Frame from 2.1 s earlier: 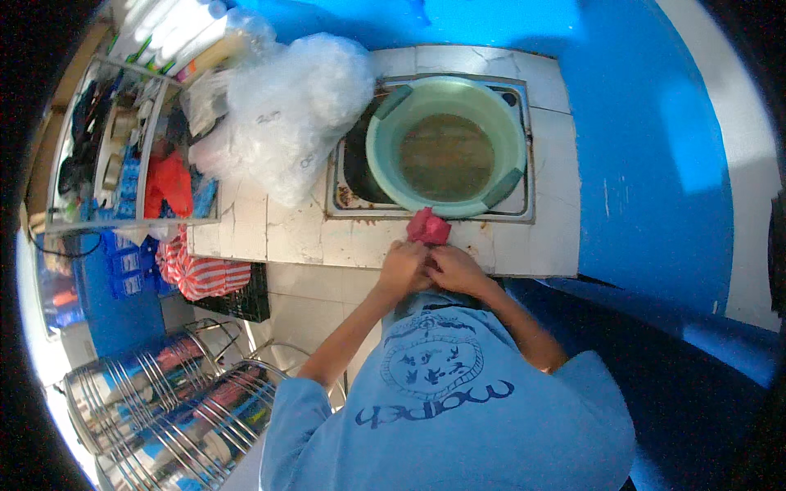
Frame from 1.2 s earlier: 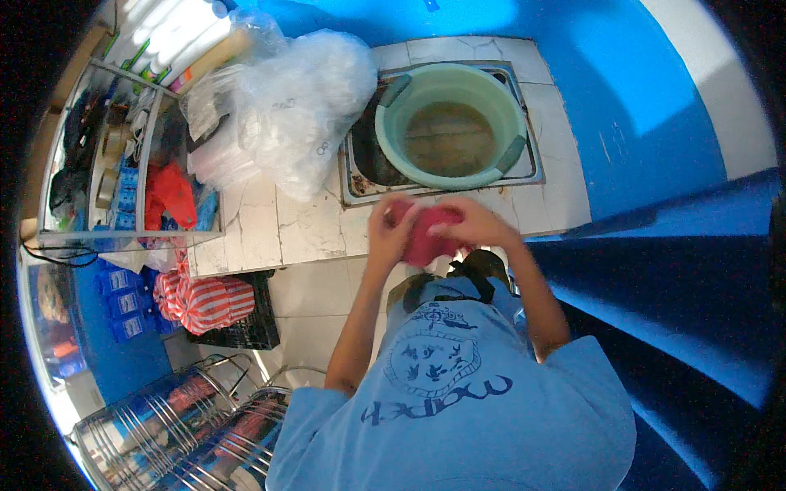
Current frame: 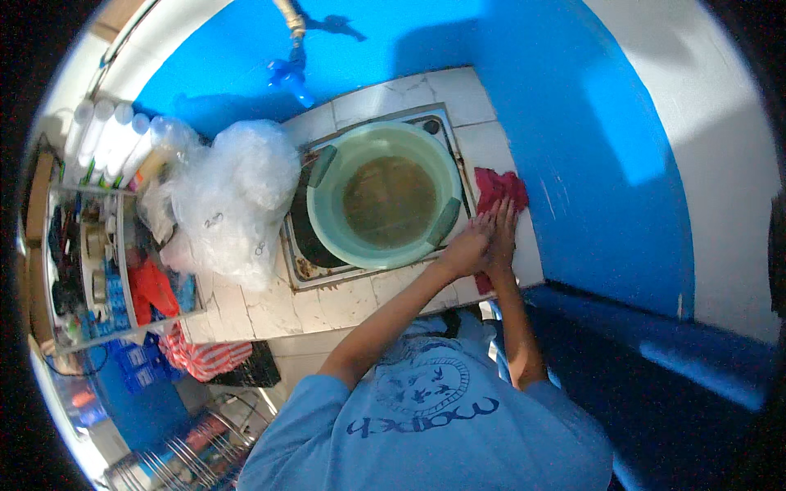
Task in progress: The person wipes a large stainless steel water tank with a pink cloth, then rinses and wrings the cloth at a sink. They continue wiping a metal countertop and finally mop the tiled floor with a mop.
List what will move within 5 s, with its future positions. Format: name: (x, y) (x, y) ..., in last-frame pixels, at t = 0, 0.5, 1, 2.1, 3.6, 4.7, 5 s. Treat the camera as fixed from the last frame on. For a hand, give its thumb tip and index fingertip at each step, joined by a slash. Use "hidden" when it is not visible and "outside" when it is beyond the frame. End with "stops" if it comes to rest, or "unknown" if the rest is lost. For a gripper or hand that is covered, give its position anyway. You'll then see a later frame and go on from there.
pink cloth: (499, 196) (443, 102) (319, 288) (252, 408) outside outside outside
left hand: (489, 252)/(492, 220) (423, 219)/(415, 197) (301, 292)/(290, 273) (237, 431)/(220, 427) outside outside (242, 489)/outside
right hand: (481, 223)/(497, 198) (440, 88)/(439, 81) (328, 258)/(308, 265) (255, 367)/(249, 365) unknown

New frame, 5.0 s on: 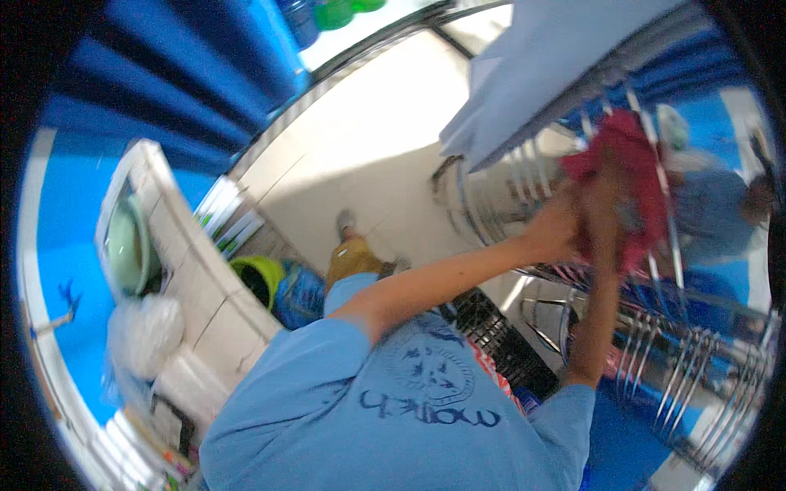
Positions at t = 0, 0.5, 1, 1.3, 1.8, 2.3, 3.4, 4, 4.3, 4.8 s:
pink cloth: (620, 184) (584, 176) hidden hidden hidden hidden (618, 15) outside outside outside
left hand: (585, 243)/(591, 210) (527, 193)/(537, 146) (503, 107)/(543, 81) (506, 61)/(543, 40) outside outside (581, 8)/(592, 18) outside outside outside
right hand: (592, 181)/(602, 157) (570, 169)/(581, 140) unknown

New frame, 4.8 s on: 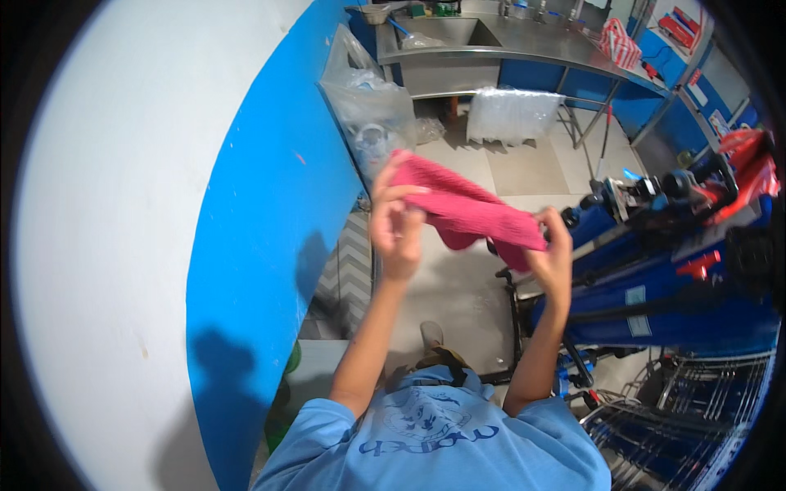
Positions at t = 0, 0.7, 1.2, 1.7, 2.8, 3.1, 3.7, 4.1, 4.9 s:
pink cloth: (469, 211) (398, 145) (484, 113) (449, 92) (425, 94) (507, 103) (519, 115) (461, 90) (445, 92)
left hand: (418, 211)/(423, 195) (355, 145)/(359, 144) (455, 95)/(455, 95) (422, 92)/(424, 96) (420, 91)/(427, 91) (490, 100)/(496, 106) (505, 106)/(508, 113) (443, 87)/(450, 88) (431, 82)/(441, 84)
right hand: (523, 236)/(533, 227) (438, 148)/(441, 141) (511, 127)/(525, 135) (469, 89)/(460, 89) (458, 87)/(447, 83) (527, 103)/(519, 99) (546, 120)/(528, 111) (477, 87)/(468, 87) (464, 87)/(456, 89)

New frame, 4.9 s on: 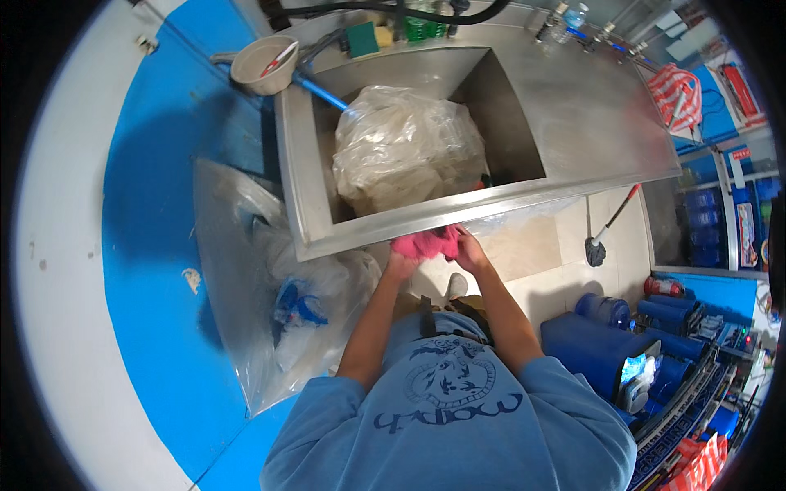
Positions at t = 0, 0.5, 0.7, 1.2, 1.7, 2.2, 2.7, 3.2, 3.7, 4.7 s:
pink cloth: (426, 244) (497, 239) (478, 218) (393, 241) (404, 242) (399, 207) (402, 247) (367, 208) (378, 216) (384, 217)
left hand: (401, 230)/(418, 223) (479, 254)/(477, 236) (430, 231)/(446, 217) (344, 261)/(351, 242) (357, 259)/(342, 239) (380, 233)/(362, 222) (365, 250)/(348, 236) (367, 201)/(347, 195) (388, 211)/(371, 203) (395, 220)/(387, 212)
right hand: (457, 227)/(443, 227) (531, 240)/(528, 224) (504, 224)/(503, 207) (429, 252)/(425, 235) (426, 254)/(422, 243) (413, 214)/(410, 203) (451, 223)/(439, 221) (384, 224)/(380, 215) (396, 227)/(387, 217) (399, 226)/(392, 213)

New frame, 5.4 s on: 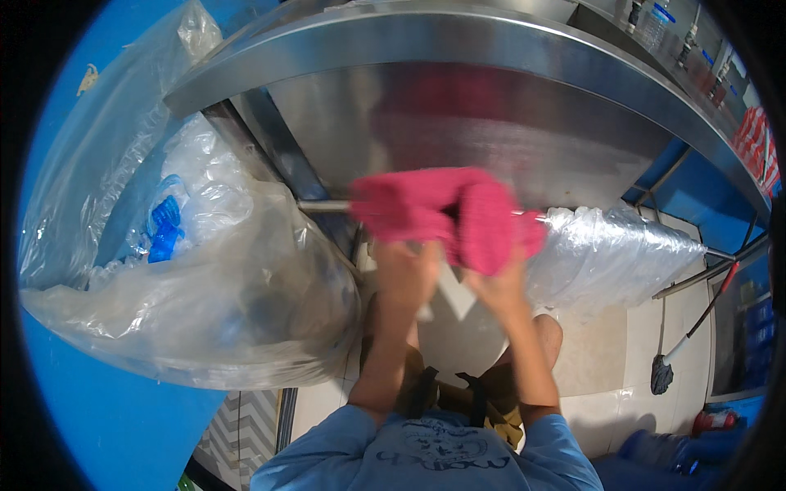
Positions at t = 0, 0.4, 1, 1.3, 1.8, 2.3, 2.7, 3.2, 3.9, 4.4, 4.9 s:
pink cloth: (445, 214) (374, 204) (534, 221) (469, 218) (531, 265) (627, 143) (558, 198) (407, 186) (496, 136) (416, 181) (568, 123)
left hand: (433, 228)/(426, 206) (391, 228)/(381, 203) (526, 252)/(526, 230) (459, 248)/(459, 226) (470, 239)/(476, 223) (607, 183)/(612, 165) (529, 227)/(537, 207) (416, 211)/(403, 187) (494, 183)/(491, 162) (430, 218)/(421, 222) (581, 189)/(576, 164)
right hand: (460, 248)/(464, 215) (406, 233)/(404, 225) (536, 238)/(544, 213) (491, 244)/(493, 221) (565, 308)/(582, 286) (606, 150)/(622, 133) (547, 217)/(552, 212) (421, 201)/(427, 199) (479, 152)/(496, 134) (422, 206)/(406, 186) (568, 147)/(578, 126)

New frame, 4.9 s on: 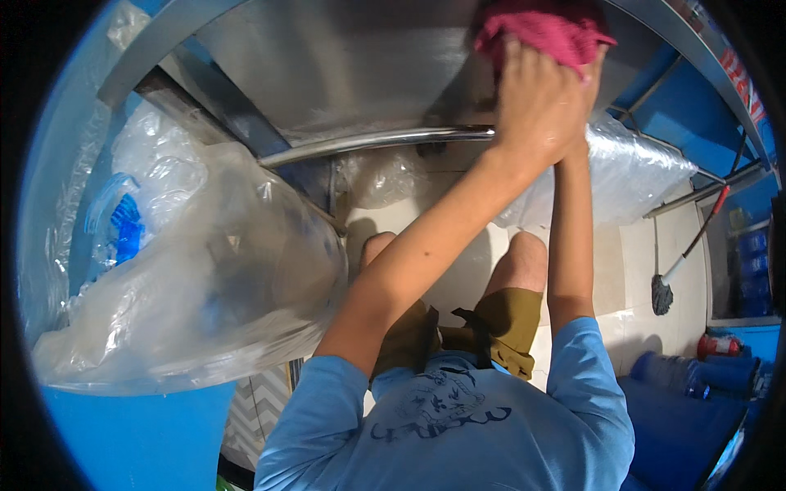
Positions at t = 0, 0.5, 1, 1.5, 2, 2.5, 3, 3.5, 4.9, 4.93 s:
pink cloth: (543, 32) (548, 113) (482, 172) (487, 194) (491, 46) (445, 37) (298, 63) (404, 136) (295, 140) (298, 141)
left hand: (567, 98)/(558, 73) (448, 82)/(467, 78) (371, 211)/(370, 144) (399, 203)/(369, 137) (433, 93)/(424, 53) (438, 53)/(397, 12) (290, 85)/(271, 75) (421, 147)/(397, 121) (325, 145)/(327, 153) (324, 146)/(328, 155)
right hand: (545, 57)/(554, 36) (626, 111)/(625, 98) (563, 242)/(566, 191) (563, 223)/(580, 189) (530, 53)/(553, 41) (471, 27)/(497, 10) (304, 84)/(292, 65) (419, 148)/(425, 147) (314, 122)/(335, 148) (322, 126)/(341, 148)

